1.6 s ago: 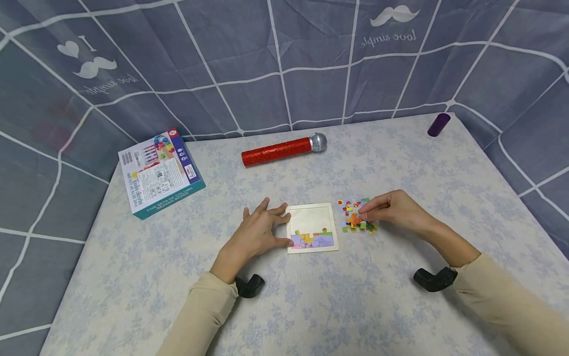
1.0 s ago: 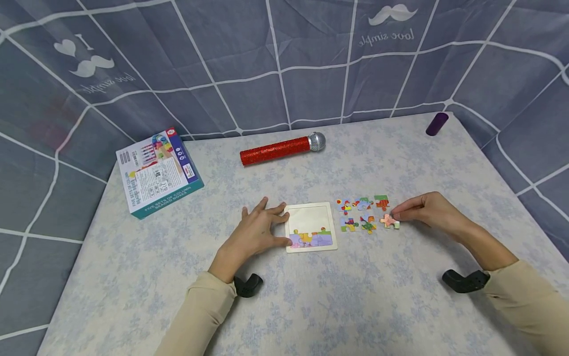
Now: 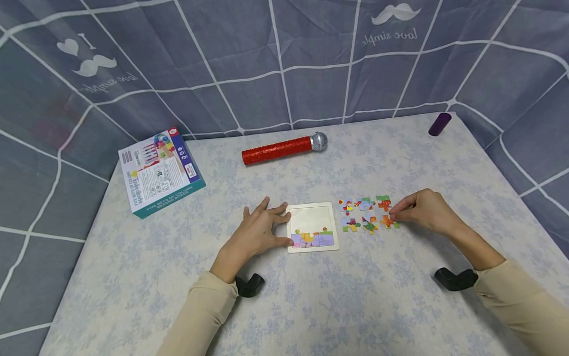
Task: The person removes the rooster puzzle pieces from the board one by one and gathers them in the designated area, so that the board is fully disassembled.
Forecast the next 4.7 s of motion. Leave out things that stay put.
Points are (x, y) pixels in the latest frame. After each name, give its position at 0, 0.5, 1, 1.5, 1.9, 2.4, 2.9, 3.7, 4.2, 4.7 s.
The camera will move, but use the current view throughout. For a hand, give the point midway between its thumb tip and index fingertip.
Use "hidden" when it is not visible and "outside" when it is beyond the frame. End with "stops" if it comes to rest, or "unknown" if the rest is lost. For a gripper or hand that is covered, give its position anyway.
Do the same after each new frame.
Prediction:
lavender and pink puzzle piece: (298, 240) (298, 240) (298, 240) (297, 241) (297, 241) (298, 240) (297, 240) (348, 244) (354, 246) (354, 245)
right hand: (388, 216) (378, 212) (324, 224) (299, 239) (299, 239) (300, 240) (298, 238) (350, 238) (356, 241) (356, 240)

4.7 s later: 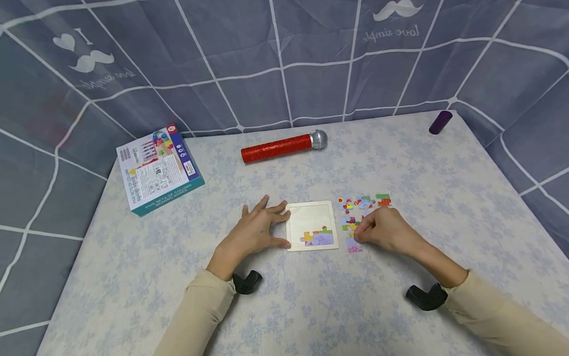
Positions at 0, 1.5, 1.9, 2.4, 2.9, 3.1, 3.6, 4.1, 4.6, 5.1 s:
yellow and lavender puzzle piece: (309, 238) (309, 239) (310, 239) (320, 237) (365, 241) (374, 242) stops
right hand: (356, 239) (315, 239) (316, 239) (327, 236) (373, 236) (380, 239) (377, 239) (377, 238) (373, 237) (336, 232)

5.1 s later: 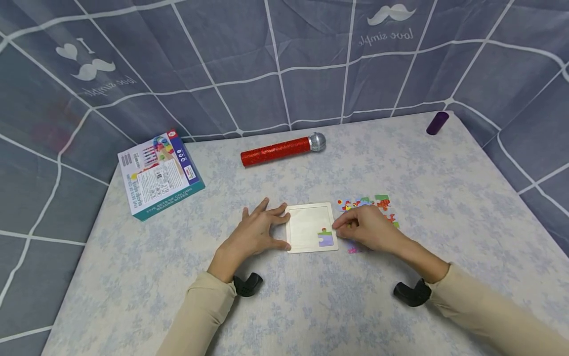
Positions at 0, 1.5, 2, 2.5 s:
lavender and green puzzle piece: (325, 238) (346, 237) (392, 241) (397, 242)
right hand: (336, 233) (346, 230) (391, 230) (395, 233)

